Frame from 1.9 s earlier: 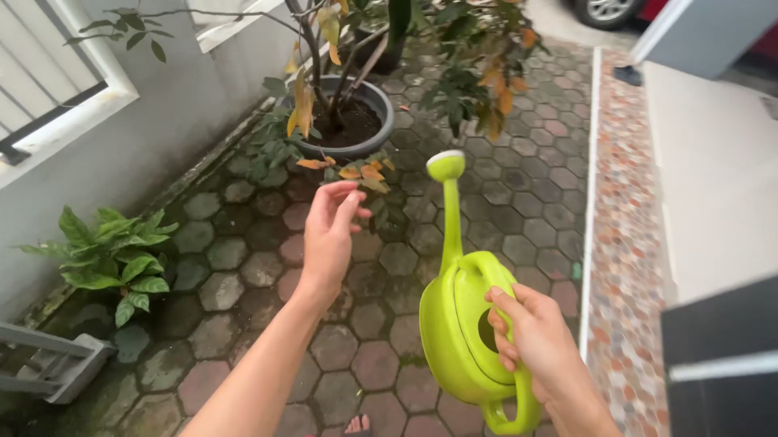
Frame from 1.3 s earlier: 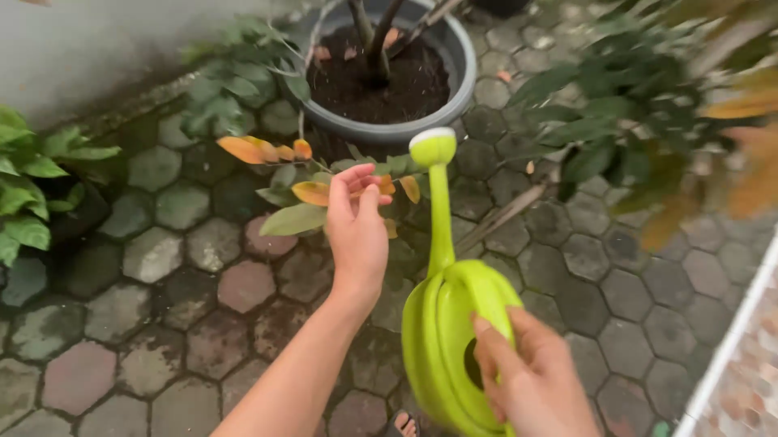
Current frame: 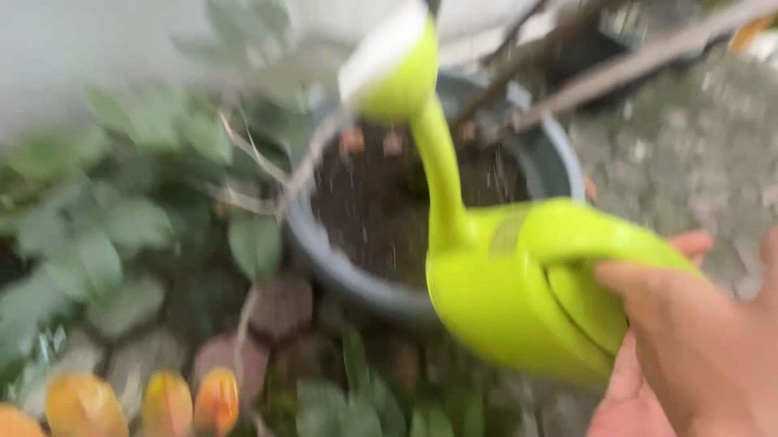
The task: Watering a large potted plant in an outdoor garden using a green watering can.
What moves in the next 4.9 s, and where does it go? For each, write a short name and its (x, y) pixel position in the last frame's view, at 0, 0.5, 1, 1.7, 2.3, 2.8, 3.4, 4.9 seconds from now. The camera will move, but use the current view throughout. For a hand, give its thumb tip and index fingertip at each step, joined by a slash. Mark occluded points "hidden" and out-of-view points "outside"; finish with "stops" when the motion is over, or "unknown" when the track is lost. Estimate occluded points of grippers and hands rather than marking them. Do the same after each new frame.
green watering can: hidden (560, 174) (606, 150) (621, 103) (622, 85) (618, 73) (659, 91) (650, 81)

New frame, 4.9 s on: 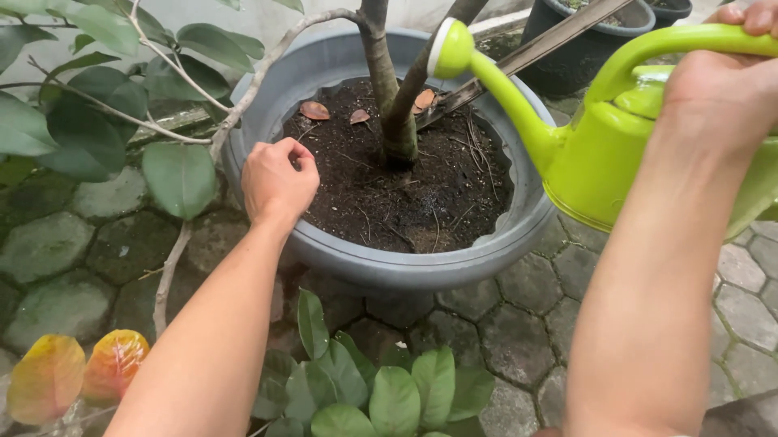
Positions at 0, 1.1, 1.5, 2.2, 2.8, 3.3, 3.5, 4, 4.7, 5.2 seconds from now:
green watering can: (638, 152) (555, 129) (550, 127) (508, 135) (508, 133) (575, 142) (600, 151) (584, 164) (576, 171) (623, 159)
left hand: (302, 159)/(303, 159) (264, 169)/(223, 138) (265, 172)/(221, 154) (250, 165)/(220, 148) (245, 159)/(224, 146) (249, 159)/(231, 149) (253, 160)/(231, 148) (268, 172)/(220, 150) stops
right hand: outside outside/(593, 10) outside/(589, 9) (533, 2)/(520, 30) outside/(549, 13) outside/(677, 20) (714, 6)/(711, 35) (726, 54)/(708, 74) (707, 87)/(683, 80) (704, 54)/(701, 61)

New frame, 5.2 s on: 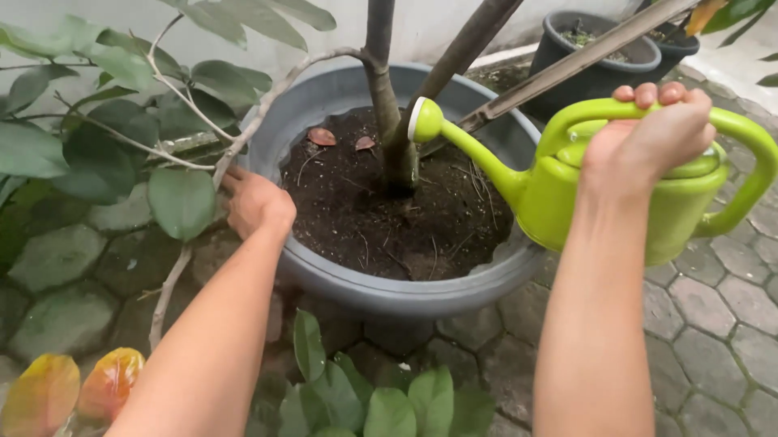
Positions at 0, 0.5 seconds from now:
right hand: (681, 94)/(677, 99) (699, 67)/(690, 82)

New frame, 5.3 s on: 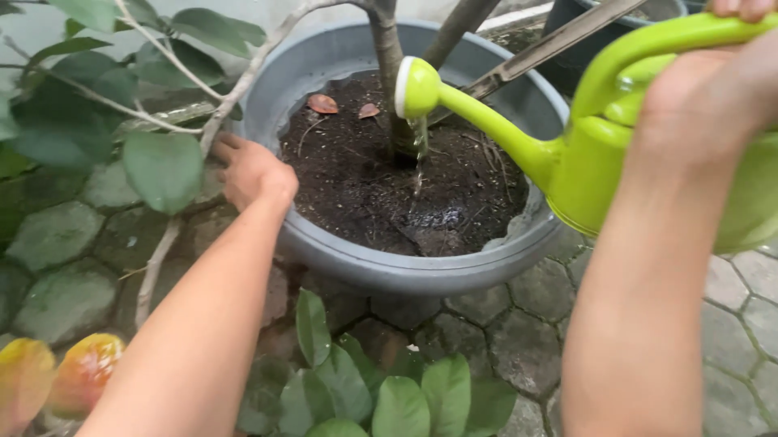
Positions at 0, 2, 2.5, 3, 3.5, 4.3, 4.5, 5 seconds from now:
green watering can: (644, 158) hidden hidden hidden (627, 142) (499, 86) (515, 103) (632, 168)
left hand: (268, 169)/(219, 136) (271, 164)/(222, 132) (271, 166)/(224, 135) (274, 171)/(226, 138) (270, 165)/(237, 143) (268, 159)/(247, 149) (271, 160)/(248, 147) (273, 164)/(231, 140)

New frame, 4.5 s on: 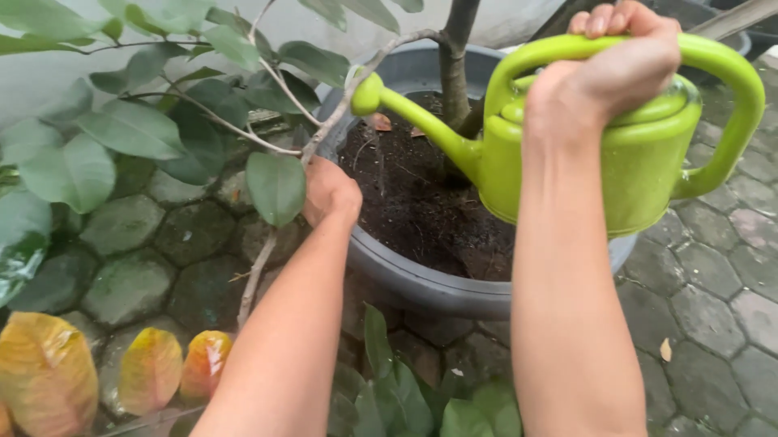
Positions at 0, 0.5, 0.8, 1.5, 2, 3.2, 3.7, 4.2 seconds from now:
green watering can: (590, 152) (689, 216) (719, 214) (740, 170) (768, 230) hidden (771, 247) (733, 220)
left hand: (335, 177)/(314, 163) (337, 181)/(301, 156) (343, 185)/(297, 152) (343, 191)/(292, 157) (339, 193)/(291, 155) stops
right hand: (650, 14)/(637, 29) outside outside outside outside unknown

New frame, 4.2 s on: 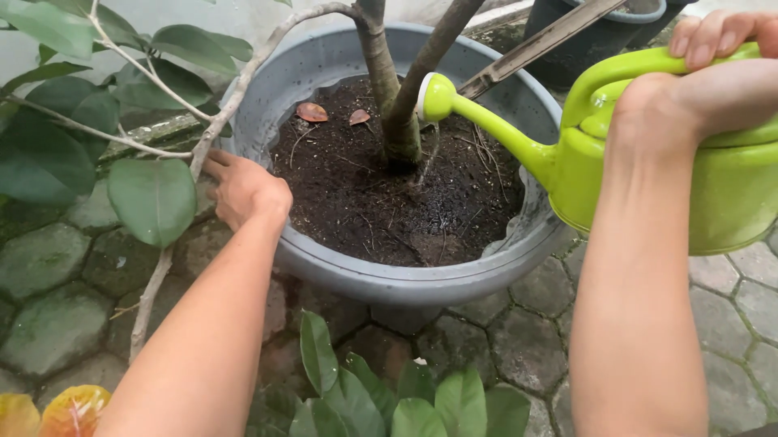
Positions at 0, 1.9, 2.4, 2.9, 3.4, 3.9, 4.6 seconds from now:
green watering can: (656, 164) hidden hidden (586, 143) (520, 90) (587, 121) (650, 150)
left hand: (266, 186)/(203, 150) (263, 181)/(213, 151) (261, 180)/(216, 152) (259, 174)/(232, 161) (223, 152)/(238, 168) (245, 164)/(230, 162) (264, 180)/(216, 154)

